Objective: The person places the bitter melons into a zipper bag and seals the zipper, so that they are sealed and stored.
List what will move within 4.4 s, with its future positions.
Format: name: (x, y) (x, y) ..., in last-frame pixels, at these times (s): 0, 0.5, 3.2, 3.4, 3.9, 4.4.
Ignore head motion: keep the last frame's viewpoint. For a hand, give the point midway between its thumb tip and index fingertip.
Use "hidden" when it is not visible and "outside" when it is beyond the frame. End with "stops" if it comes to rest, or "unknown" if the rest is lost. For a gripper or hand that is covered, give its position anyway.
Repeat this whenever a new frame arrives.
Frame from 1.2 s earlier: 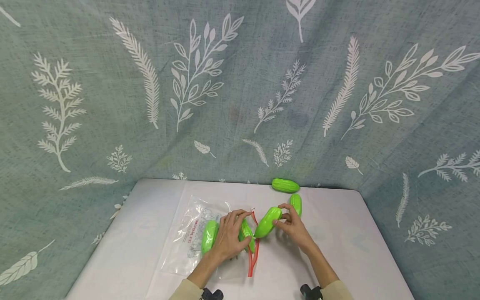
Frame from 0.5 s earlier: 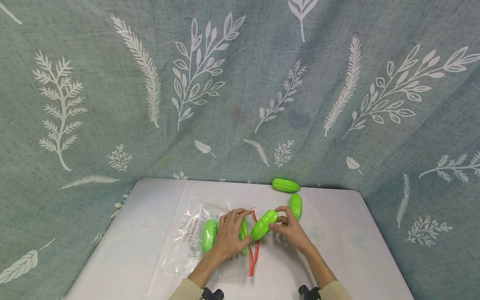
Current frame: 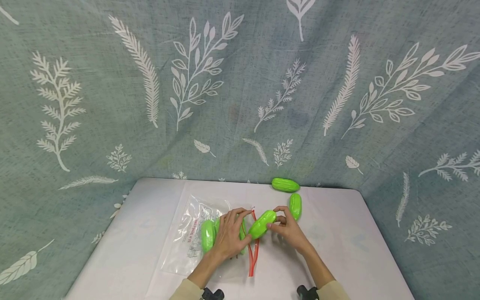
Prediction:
green bitter melon: (262, 224) (257, 227) hidden (247, 233) stops

